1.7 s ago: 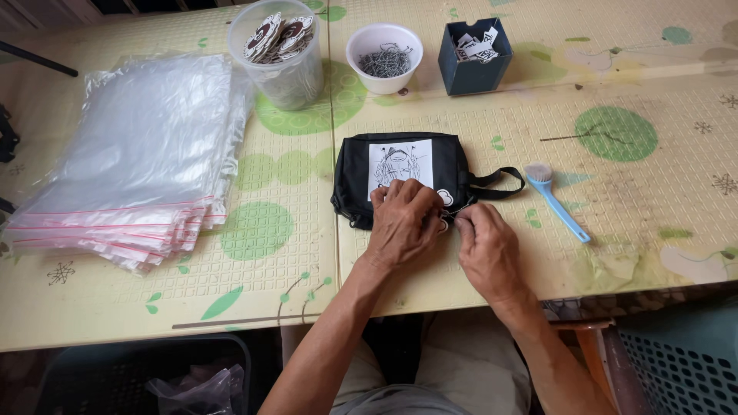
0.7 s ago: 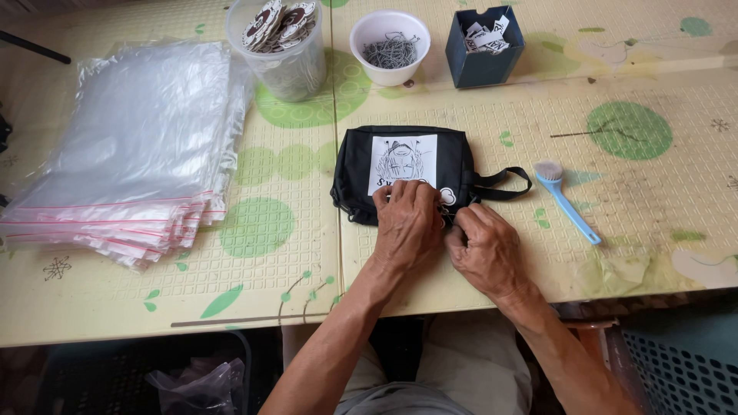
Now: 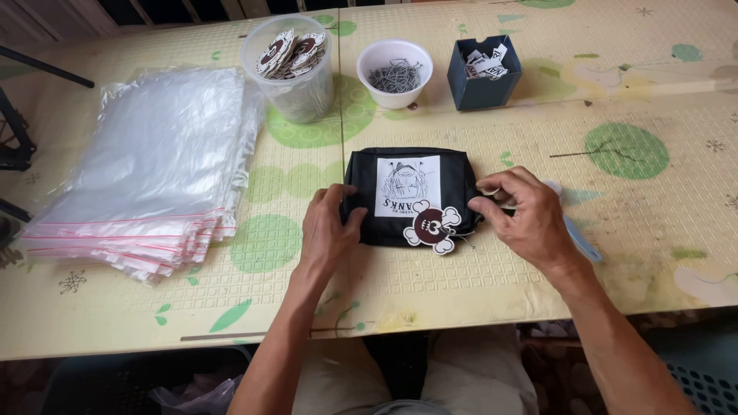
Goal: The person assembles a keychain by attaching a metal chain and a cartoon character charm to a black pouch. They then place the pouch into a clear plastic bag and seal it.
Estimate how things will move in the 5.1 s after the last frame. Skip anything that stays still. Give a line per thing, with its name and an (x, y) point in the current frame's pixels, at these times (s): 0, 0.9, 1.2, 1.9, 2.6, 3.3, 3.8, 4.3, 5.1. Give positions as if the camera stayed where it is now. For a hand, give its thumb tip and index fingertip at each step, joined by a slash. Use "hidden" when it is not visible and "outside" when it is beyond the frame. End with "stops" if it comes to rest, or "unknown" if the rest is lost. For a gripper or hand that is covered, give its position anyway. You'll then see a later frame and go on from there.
cartoon skull charm with metal chain: (431, 226) (444, 221) (455, 206) (446, 216) stops
small NAWRI sticker: hidden hidden hidden hidden hidden hidden (477, 71) (425, 220) (419, 240)
left hand: (362, 211)/(352, 191) (362, 225)/(363, 205) (359, 226)/(369, 209) (359, 222)/(369, 208) (359, 222)/(370, 201) (358, 221)/(370, 202) (369, 211)/(367, 201) (405, 219)/(401, 209) (402, 240)/(400, 226)
right hand: (471, 200)/(479, 186) (437, 204)/(444, 197) (460, 190)/(474, 189) (474, 146)/(474, 135) (511, 59)/(496, 51) (507, 61)/(497, 62) (480, 92)/(491, 83) (419, 226)/(423, 212) (427, 252)/(429, 235)

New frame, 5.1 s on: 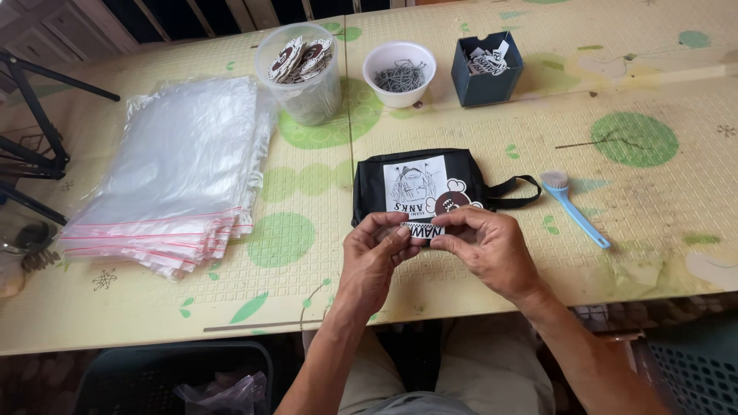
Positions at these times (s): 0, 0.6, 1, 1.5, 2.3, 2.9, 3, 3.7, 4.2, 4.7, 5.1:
black pouch with white printed patch: (417, 194) (417, 194) (417, 194) (417, 194) (411, 199) (415, 200) (416, 200) (444, 209) (441, 208) (441, 208) (447, 204)
cartoon skull charm with metal chain: (453, 204) (453, 204) (453, 204) (453, 204) (453, 204) (453, 204) (453, 204) (471, 229) (471, 229) (471, 229) (476, 231)
small NAWRI sticker: (424, 231) (423, 226) (413, 226) (409, 206) (404, 196) (403, 196) (403, 196) (430, 206) stops
clear plastic zip bag with red seal: hidden hidden hidden hidden hidden hidden (175, 171) (219, 200) (305, 212) (307, 206) (312, 206)
left hand: (407, 229)/(405, 217) (397, 225)/(400, 216) (394, 225)/(396, 215) (380, 208)/(377, 193) (367, 218)/(359, 198) (240, 187)/(243, 175) (208, 195)/(211, 180) (241, 195)/(244, 205) (352, 210)/(335, 209) (342, 202)/(345, 195) (358, 198)/(357, 190)
right hand: (431, 240)/(433, 224) (423, 233)/(425, 210) (418, 228)/(415, 211) (424, 208)/(424, 196) (423, 185)/(428, 173) (476, 181)/(475, 172) (478, 182)/(479, 173) (507, 196)/(504, 183) (508, 195)/(505, 183) (510, 192)/(506, 175) (521, 189)/(518, 182)

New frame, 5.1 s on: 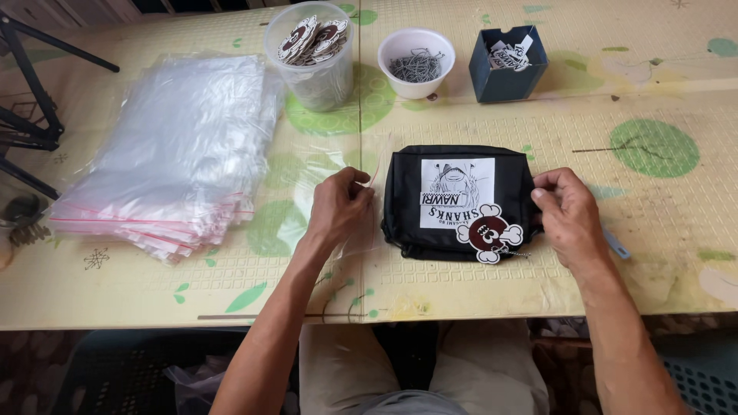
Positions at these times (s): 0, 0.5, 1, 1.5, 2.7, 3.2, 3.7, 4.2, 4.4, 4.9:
black pouch with white printed patch: (458, 202) (450, 197) (443, 187) (434, 188) (375, 201) (381, 203) (361, 204) (385, 207) (380, 211) (363, 204)
cartoon skull charm with metal chain: (489, 233) (484, 216) (468, 203) (454, 208) (393, 228) (400, 231) (379, 231) (408, 239) (404, 238) (385, 229)
small NAWRI sticker: (443, 199) (433, 196) (427, 182) (418, 183) hidden hidden hidden (363, 199) (357, 198) (342, 194)
clear plastic zip bag with red seal: (319, 196) (322, 194) (324, 192) (324, 194) (323, 198) (321, 195) (308, 196) (334, 195) (339, 197) (335, 191)
left hand: (367, 191)/(367, 182) (369, 191)/(374, 180) (366, 192)/(377, 179) (369, 190)/(383, 175) (374, 170)/(373, 168) (396, 171)/(395, 166) (380, 169)/(382, 163) (414, 172)/(414, 166) (410, 155)/(404, 155) (403, 160)/(408, 161)
right hand: (537, 193)/(535, 185) (517, 176)/(519, 161) (506, 173)/(509, 153) (499, 174)/(499, 154) (429, 214)/(432, 190) (435, 217)/(442, 192) (411, 218)/(419, 193) (438, 224)/(445, 198) (435, 228)/(440, 201) (416, 212)/(423, 190)

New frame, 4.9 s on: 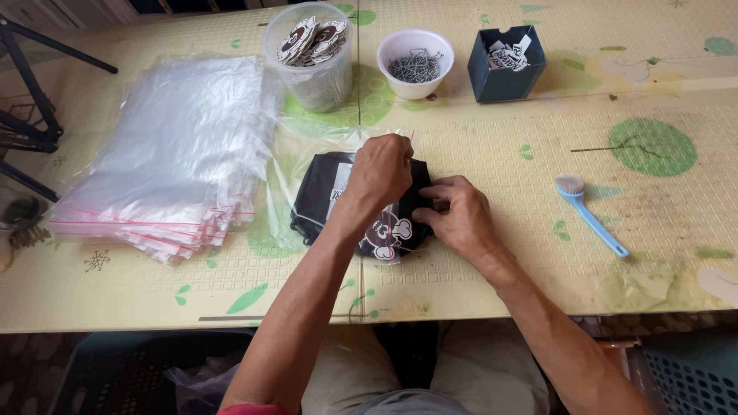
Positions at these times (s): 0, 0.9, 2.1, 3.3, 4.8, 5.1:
black pouch with white printed patch: (362, 205) (430, 208) (365, 184) (359, 178) (388, 212) (388, 211)
cartoon skull charm with metal chain: (384, 231) (448, 248) (376, 211) (366, 213) (414, 240) (413, 243)
small NAWRI sticker: (341, 196) (411, 201) (349, 176) (347, 172) (372, 209) (372, 206)
clear plastic zip bag with red seal: (334, 193) (402, 204) (391, 199) (389, 186) (413, 212) (414, 212)
left hand: (402, 161)/(407, 163) (517, 169)/(490, 168) (297, 199)/(297, 191) (299, 200)/(297, 190) (359, 223)/(347, 201) (358, 224)/(353, 197)
right hand: (415, 213)/(422, 191) (488, 225)/(498, 214) (447, 193)/(448, 188) (401, 176)/(411, 174) (483, 181)/(469, 182) (495, 182)/(514, 147)

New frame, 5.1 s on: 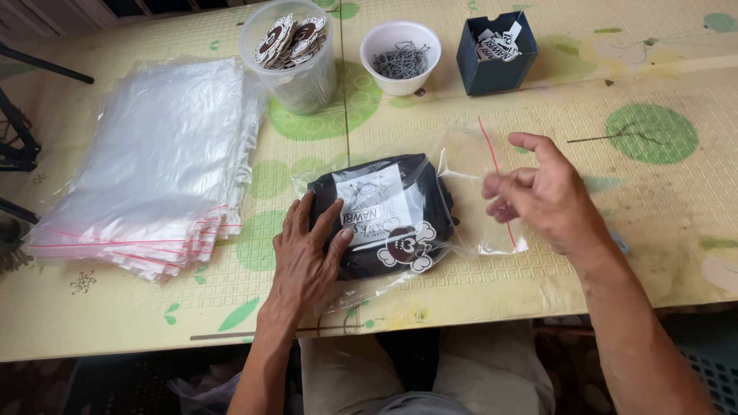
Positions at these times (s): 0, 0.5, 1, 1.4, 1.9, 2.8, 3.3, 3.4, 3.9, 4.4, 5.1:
left hand: (347, 232)/(342, 203) (347, 237)/(336, 197) (325, 286)/(293, 248) (305, 239)/(273, 207) (386, 205)/(374, 174) (389, 205)/(381, 176) (454, 195)/(458, 164) (453, 195)/(461, 163) (458, 129)/(464, 124) (457, 125)/(471, 127) (456, 127)/(472, 127)
right hand: (488, 181)/(506, 143) (485, 201)/(504, 170) (519, 239)/(523, 214) (504, 207)/(520, 168) (376, 204)/(382, 170) (381, 203)/(395, 167) (454, 198)/(469, 165) (454, 198)/(471, 164) (458, 197)/(471, 168) (485, 116)/(493, 109) (485, 117)/(491, 108)

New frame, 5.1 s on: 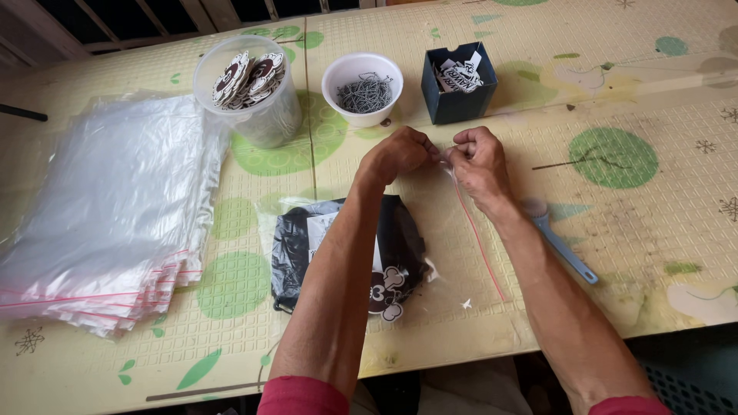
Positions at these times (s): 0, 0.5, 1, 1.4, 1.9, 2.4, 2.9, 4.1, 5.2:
left hand: (422, 159)/(439, 158) (433, 159)/(439, 158) (441, 153)/(441, 154) (448, 157)/(441, 141) (456, 159)/(447, 143) (454, 162)/(444, 147) stops
right hand: (450, 149)/(455, 140) (448, 155)/(462, 143) (448, 159)/(463, 148) (449, 159)/(462, 147) (447, 168)/(463, 158) (451, 175)/(465, 164) (458, 179)/(472, 169) (465, 198)/(478, 190) (479, 221)/(493, 211)

